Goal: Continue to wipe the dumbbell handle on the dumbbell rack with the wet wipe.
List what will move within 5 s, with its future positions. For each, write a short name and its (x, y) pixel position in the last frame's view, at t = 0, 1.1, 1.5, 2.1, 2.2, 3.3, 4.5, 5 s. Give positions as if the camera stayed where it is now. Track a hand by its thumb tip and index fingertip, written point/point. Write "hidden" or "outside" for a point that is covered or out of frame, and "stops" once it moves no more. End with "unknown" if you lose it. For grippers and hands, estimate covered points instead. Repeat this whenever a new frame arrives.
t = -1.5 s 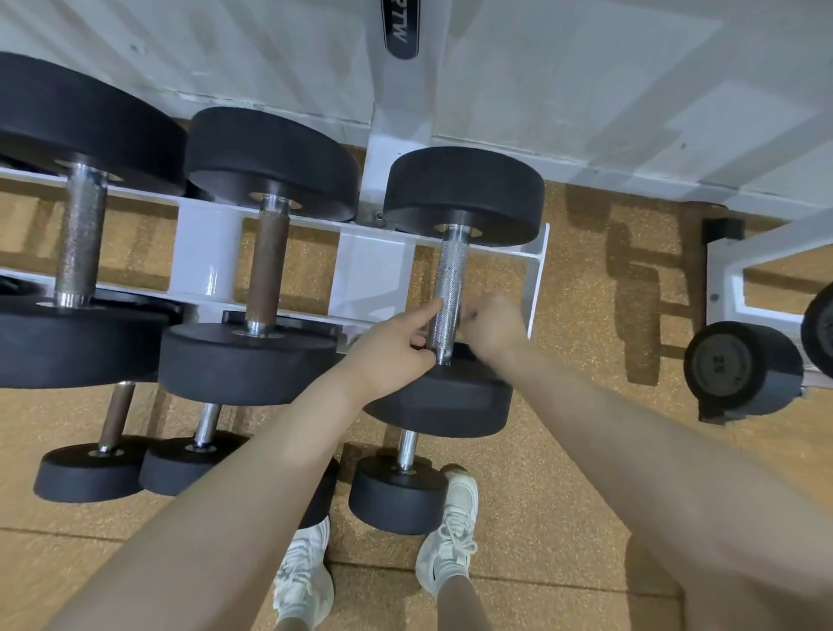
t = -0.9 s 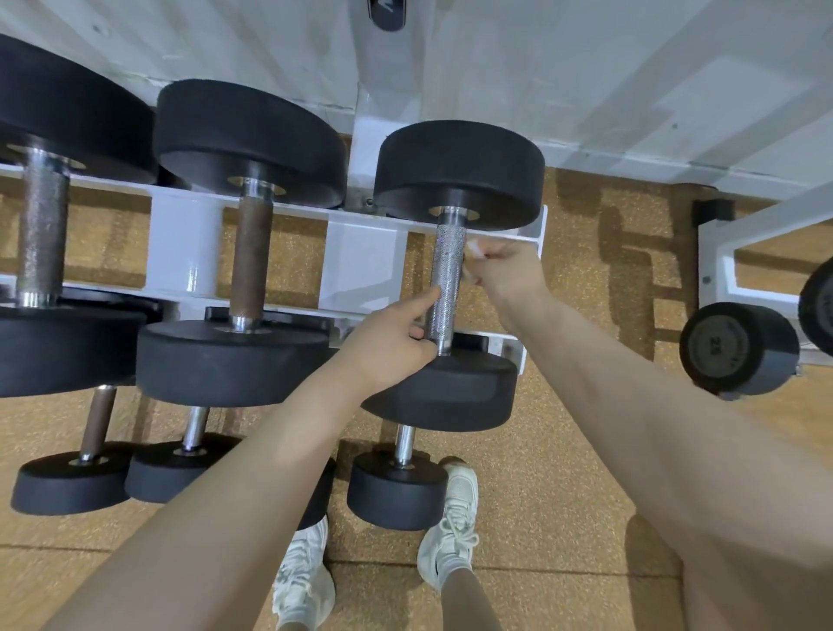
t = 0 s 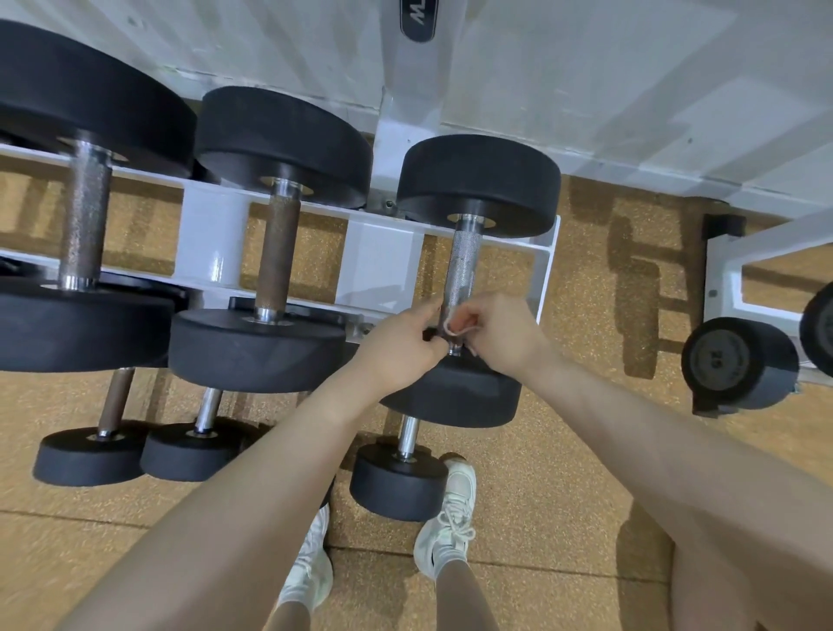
stained wet wipe: (452, 325) hidden hidden (504, 246) (512, 253) (434, 292) hidden hidden
left hand: (446, 334)/(454, 286) (457, 349)/(415, 319) (456, 357)/(413, 335) (464, 356)/(430, 315) (489, 359)/(459, 289) (487, 365)/(467, 290) (491, 364)/(449, 344) (484, 365)/(447, 349)
right hand: (472, 324)/(448, 325) (465, 260)/(437, 265) (456, 252)/(438, 250) (525, 261)/(501, 242) (530, 296)/(516, 265) (465, 314)/(442, 302) (485, 267)/(459, 262) (459, 280)/(434, 277)

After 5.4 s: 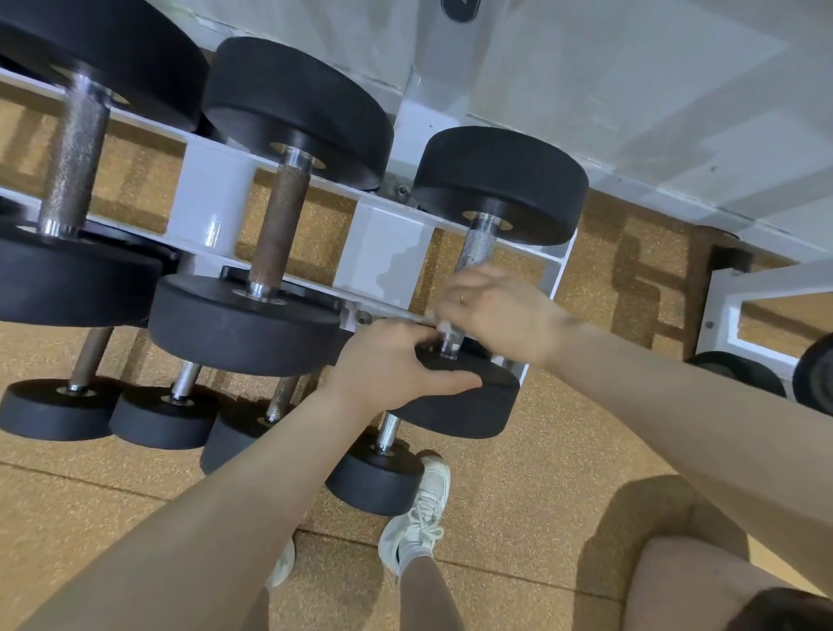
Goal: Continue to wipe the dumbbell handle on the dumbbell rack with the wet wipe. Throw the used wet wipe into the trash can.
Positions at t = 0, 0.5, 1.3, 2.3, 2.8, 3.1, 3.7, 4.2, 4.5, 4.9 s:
stained wet wipe: hidden hidden (486, 311) (483, 347) hidden hidden hidden outside outside hidden
pink trash can lid: (690, 585) (690, 585) (690, 585) (690, 585) (690, 585) (690, 585) (690, 585) outside outside outside
left hand: (480, 376)/(451, 356) (472, 373)/(413, 313) (473, 370)/(449, 309) (463, 369)/(440, 314) unknown
right hand: (478, 328)/(455, 319) (474, 316)/(449, 314) (513, 302)/(488, 301) (514, 346)/(487, 332) unknown

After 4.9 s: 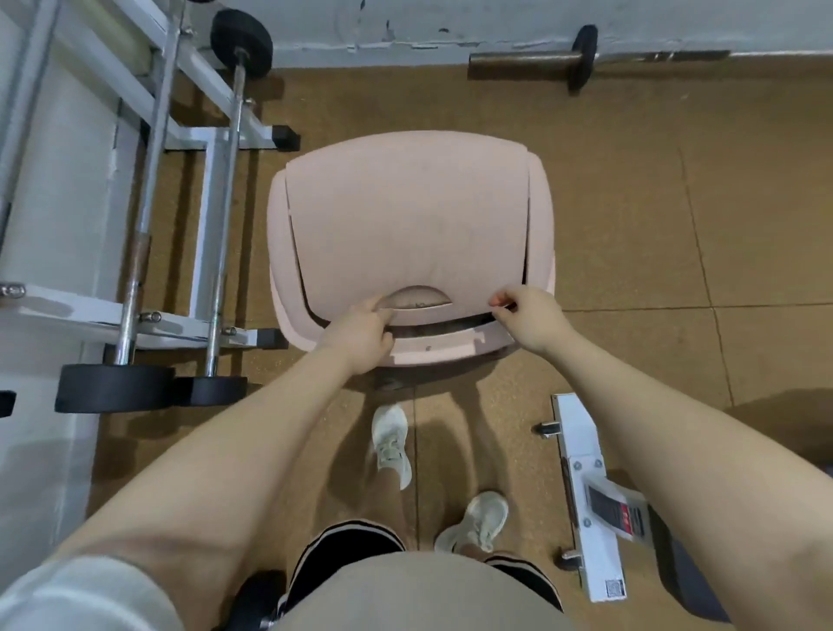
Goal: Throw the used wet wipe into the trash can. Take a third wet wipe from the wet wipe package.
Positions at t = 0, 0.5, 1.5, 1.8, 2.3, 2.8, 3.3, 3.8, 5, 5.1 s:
pink trash can lid: (410, 228) (463, 279) hidden hidden hidden hidden hidden hidden hidden hidden
left hand: (392, 327)/(397, 309) (677, 423)/(676, 406) outside outside outside outside outside outside outside outside
right hand: (497, 304)/(492, 300) (831, 458)/(802, 444) outside outside outside outside outside outside outside outside

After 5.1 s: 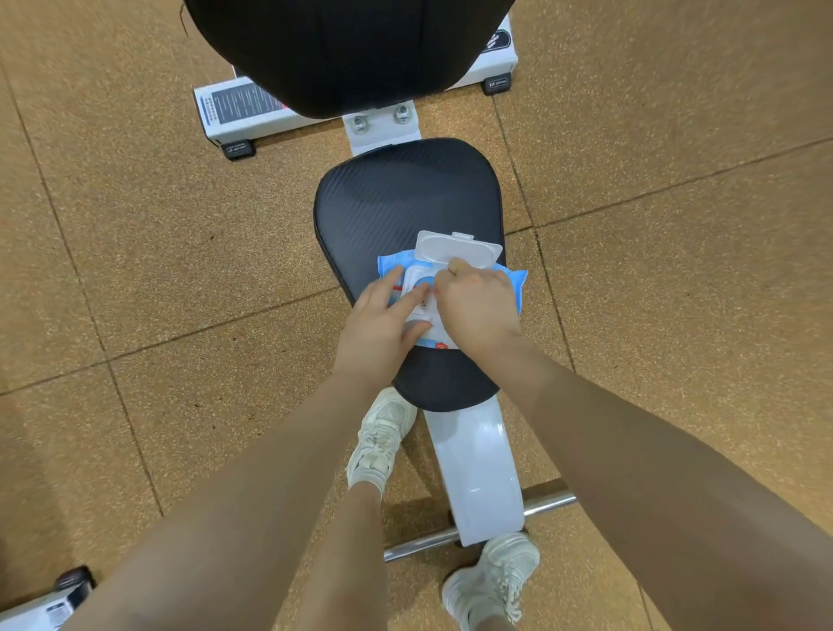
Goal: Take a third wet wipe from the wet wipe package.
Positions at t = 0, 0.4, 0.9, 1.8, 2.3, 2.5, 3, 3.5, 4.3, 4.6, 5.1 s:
white wet wipe: hidden hidden hidden hidden (469, 288) (486, 303) (524, 287) (503, 300) (596, 288) (614, 351) (503, 373)
torn piece of white wet wipe: hidden hidden hidden hidden hidden hidden hidden hidden (472, 284) (461, 302) (462, 299)
left hand: (426, 326)/(419, 301) (421, 316)/(424, 278) (418, 324)/(429, 291) (415, 320)/(438, 296) (414, 315)/(429, 292) (423, 318)/(443, 290) (412, 322)/(443, 287) (469, 300)/(477, 260) (409, 282)/(407, 286) (400, 289)/(407, 288) (427, 294)/(433, 297)
right hand: (454, 297)/(451, 284) (482, 293)/(474, 298) (470, 294)/(465, 299) (452, 311)/(432, 284) (498, 277)/(488, 286) (514, 295)/(508, 300) (593, 244)/(578, 255) (511, 303)/(515, 274) (619, 272)/(629, 281) (583, 292)/(572, 302) (487, 302)/(488, 298)

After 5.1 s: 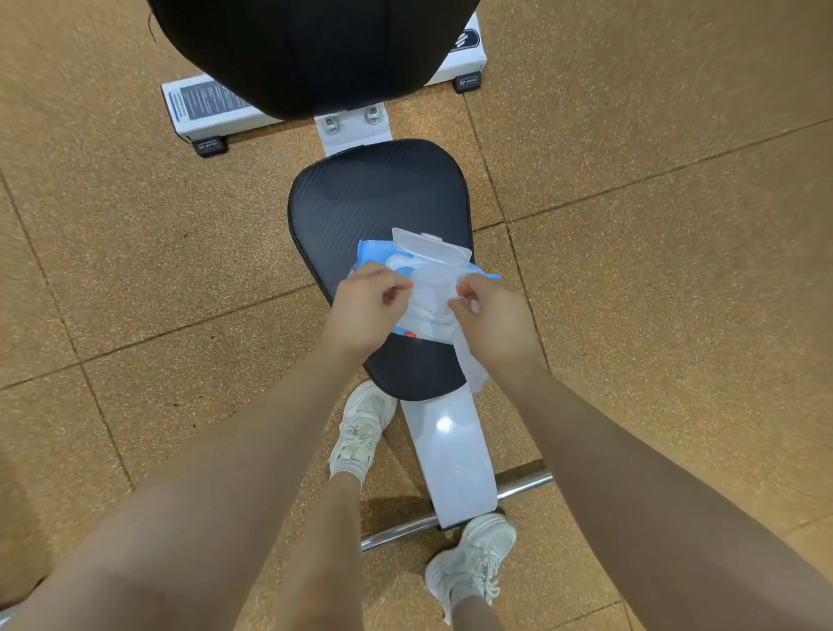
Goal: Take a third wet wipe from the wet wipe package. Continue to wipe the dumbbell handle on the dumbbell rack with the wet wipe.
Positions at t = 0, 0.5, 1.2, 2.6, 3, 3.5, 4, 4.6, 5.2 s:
white wet wipe: (471, 362) (469, 357) hidden hidden hidden hidden outside outside outside
left hand: (399, 289)/(404, 292) (419, 281)/(418, 278) (370, 338)/(388, 304) unknown
right hand: (455, 295)/(456, 292) (440, 279)/(439, 273) (455, 341)/(425, 296) unknown

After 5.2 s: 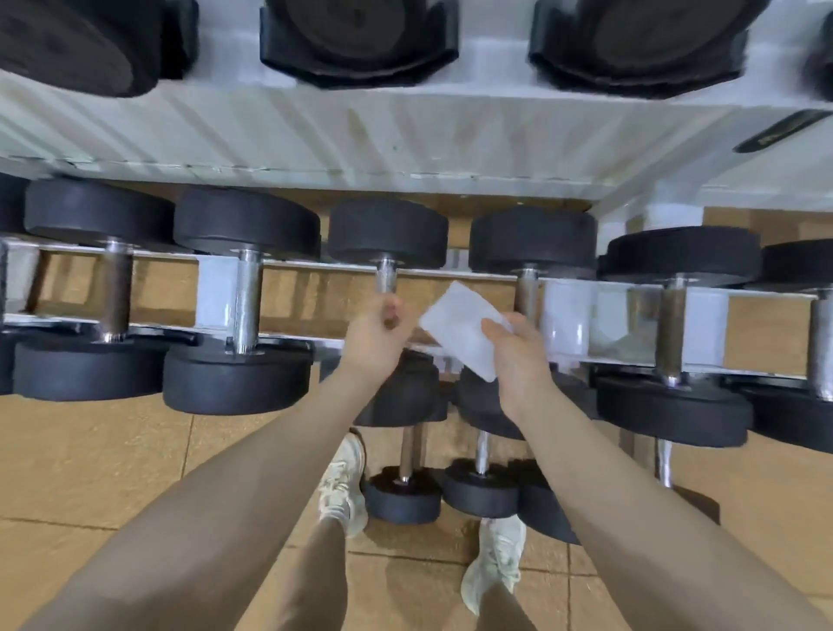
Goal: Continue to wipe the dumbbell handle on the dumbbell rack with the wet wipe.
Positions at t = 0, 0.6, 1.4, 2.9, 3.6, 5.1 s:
white wet wipe: (465, 327) (397, 338) (401, 304) hidden (382, 288) (369, 331)
left hand: (410, 313)/(404, 302) (374, 335)/(373, 289) (375, 333)/(373, 289) (323, 336)/(337, 325) (370, 318)/(373, 288) (342, 330)/(355, 304)
right hand: (484, 322)/(483, 315) (389, 341)/(386, 341) (412, 310)/(400, 277) (360, 297)/(360, 279) (397, 288)/(378, 277) (418, 345)/(368, 334)

